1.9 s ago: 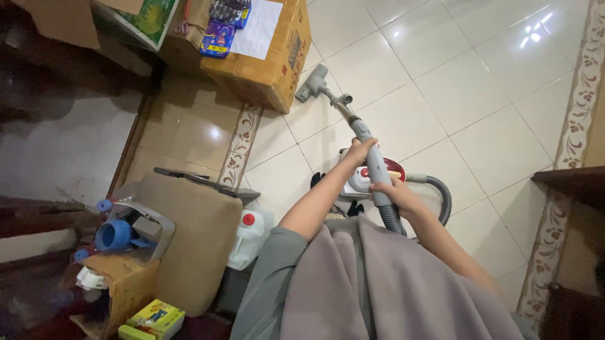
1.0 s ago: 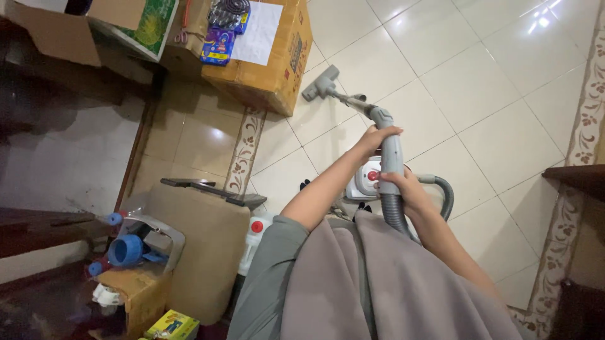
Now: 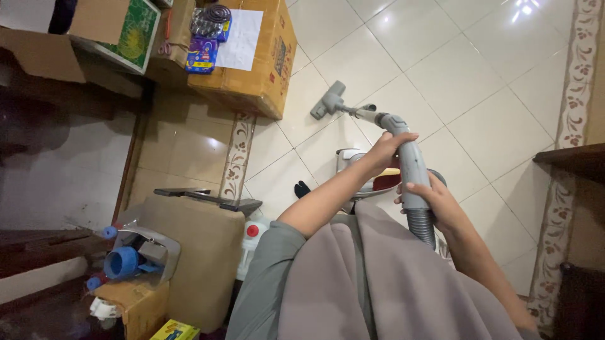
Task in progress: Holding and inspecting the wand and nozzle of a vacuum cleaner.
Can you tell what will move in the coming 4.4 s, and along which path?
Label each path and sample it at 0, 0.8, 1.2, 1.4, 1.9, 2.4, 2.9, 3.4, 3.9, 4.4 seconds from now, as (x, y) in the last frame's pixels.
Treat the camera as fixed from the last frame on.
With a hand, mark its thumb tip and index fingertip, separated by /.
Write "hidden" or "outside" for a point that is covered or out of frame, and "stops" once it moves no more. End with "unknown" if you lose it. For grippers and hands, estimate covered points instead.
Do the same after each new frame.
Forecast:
grey vacuum wand with floor nozzle: (389, 122) (347, 123) (380, 131) (400, 127) (380, 96) (318, 62) (313, 62) (322, 44) (316, 57) (315, 70)
left hand: (413, 135)/(407, 136) (368, 142)/(355, 136) (406, 158)/(391, 150) (426, 149)/(424, 150) (404, 116)/(403, 123) (333, 92)/(332, 95) (329, 93)/(322, 89) (338, 62)/(343, 72) (329, 86)/(327, 86) (324, 106)/(316, 95)
right hand: (409, 183)/(407, 173) (357, 180)/(359, 170) (390, 193)/(391, 186) (420, 192)/(416, 180) (390, 150)/(379, 148) (312, 113)/(315, 117) (307, 115)/(317, 122) (307, 96)/(312, 88) (293, 111)/(303, 109) (297, 135)/(315, 127)

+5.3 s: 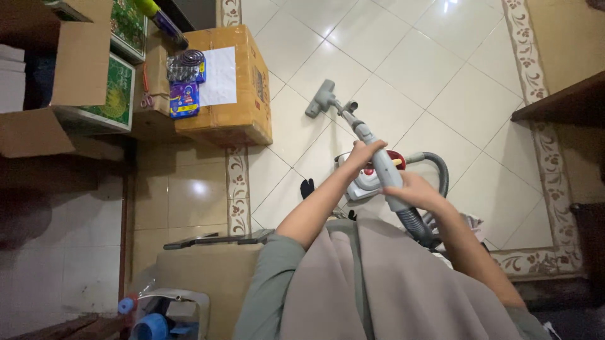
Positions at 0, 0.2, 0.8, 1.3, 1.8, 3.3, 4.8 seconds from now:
grey vacuum wand with floor nozzle: (360, 128) (376, 131) (353, 135) (331, 132) (359, 127) (308, 77) (317, 59)
left hand: (385, 142)/(372, 146) (396, 141)/(393, 144) (374, 150)/(363, 147) (350, 151)/(335, 151) (378, 132)/(364, 135) (333, 94)/(330, 97) (340, 69)/(342, 78)
right hand: (383, 192)/(389, 181) (402, 186)/(388, 182) (370, 180)/(364, 186) (347, 196)/(361, 174) (386, 194)/(394, 156) (318, 140)/(336, 122) (322, 110)/(325, 104)

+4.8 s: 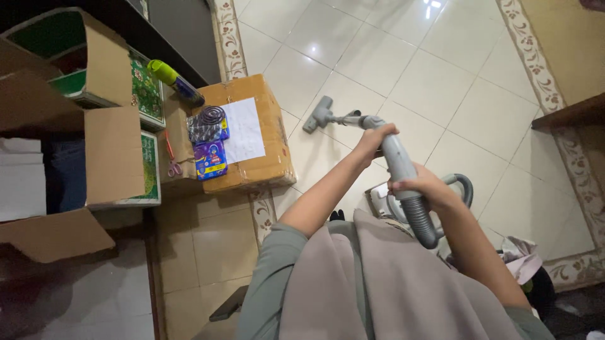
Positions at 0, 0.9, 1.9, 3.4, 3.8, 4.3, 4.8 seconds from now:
grey vacuum wand with floor nozzle: (372, 124) (346, 128) (443, 185) (434, 182) (399, 181) (386, 173) (338, 153)
left hand: (395, 130)/(394, 135) (365, 146)/(350, 143) (468, 196)/(457, 196) (452, 187)/(445, 184) (418, 191)/(406, 186) (410, 185)/(392, 182) (365, 170)/(357, 169)
right hand: (397, 185)/(390, 172) (361, 187)/(362, 185) (481, 253)/(465, 239) (464, 235)/(445, 230) (422, 230)/(417, 229) (409, 221)/(407, 222) (352, 204)/(355, 203)

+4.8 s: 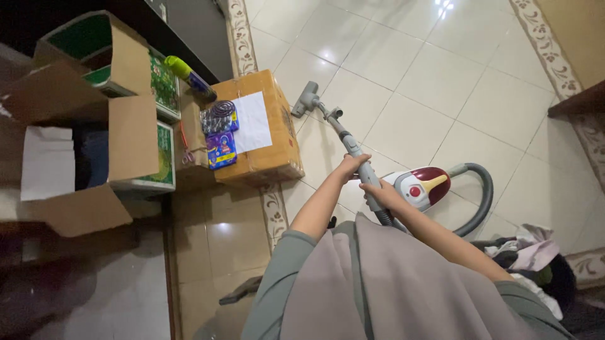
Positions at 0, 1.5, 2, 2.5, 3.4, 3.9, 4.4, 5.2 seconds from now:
grey vacuum wand with floor nozzle: (346, 139) (345, 130) (344, 130) (368, 138) (394, 160) (400, 155) (358, 156) (394, 145)
left hand: (373, 155)/(367, 157) (365, 150)/(354, 145) (365, 148)/(354, 149) (393, 155)/(394, 155) (422, 171)/(396, 173) (420, 160)/(422, 162) (380, 168)/(368, 172) (409, 140)/(412, 141)
right hand: (360, 185)/(363, 186) (348, 171)/(346, 177) (346, 178)/(355, 180) (389, 180)/(379, 185) (427, 214)/(422, 207) (431, 208)/(419, 204) (386, 216)/(386, 208) (447, 194)/(420, 191)

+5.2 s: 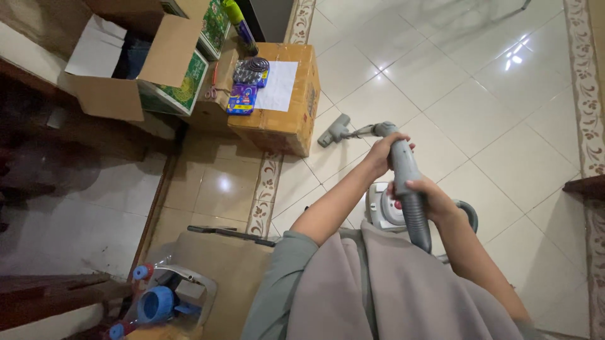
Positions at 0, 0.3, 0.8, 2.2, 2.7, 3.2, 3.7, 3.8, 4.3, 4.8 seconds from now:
grey vacuum wand with floor nozzle: (386, 130) (378, 141) (370, 147) (367, 157) (384, 138) (359, 108) (340, 99) (341, 99) (361, 83) (361, 99)
left hand: (403, 134)/(406, 138) (395, 148)/(396, 151) (391, 162)/(390, 167) (388, 175)/(374, 172) (405, 154)/(403, 157) (374, 128)/(372, 132) (354, 125)/(341, 122) (354, 126)/(340, 123) (377, 100)/(382, 109) (374, 120)/(371, 122)
right hand: (410, 181)/(392, 178) (387, 189)/(381, 189) (379, 197)/(376, 198) (374, 211)/(377, 208) (390, 182)/(380, 183) (355, 145)/(354, 150) (331, 139)/(335, 144) (331, 141)/(335, 146) (361, 121)/(361, 123) (348, 134)/(348, 140)

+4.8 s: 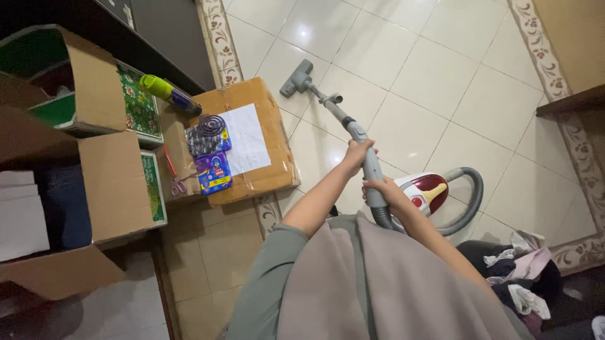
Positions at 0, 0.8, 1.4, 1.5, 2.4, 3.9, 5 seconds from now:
grey vacuum wand with floor nozzle: (353, 127) (341, 134) (365, 140) (364, 143) (380, 162) (428, 188) (357, 163)
left hand: (373, 141)/(368, 140) (363, 147)/(345, 149) (382, 147)/(388, 148) (385, 152)/(386, 152) (401, 170)/(396, 171) (454, 197)/(441, 197) (381, 186)/(365, 176)
right hand: (365, 181)/(364, 183) (360, 196)/(370, 194) (390, 191)/(377, 187) (388, 194)/(377, 193) (412, 225)/(418, 198) (476, 258)/(466, 239) (372, 225)/(373, 224)

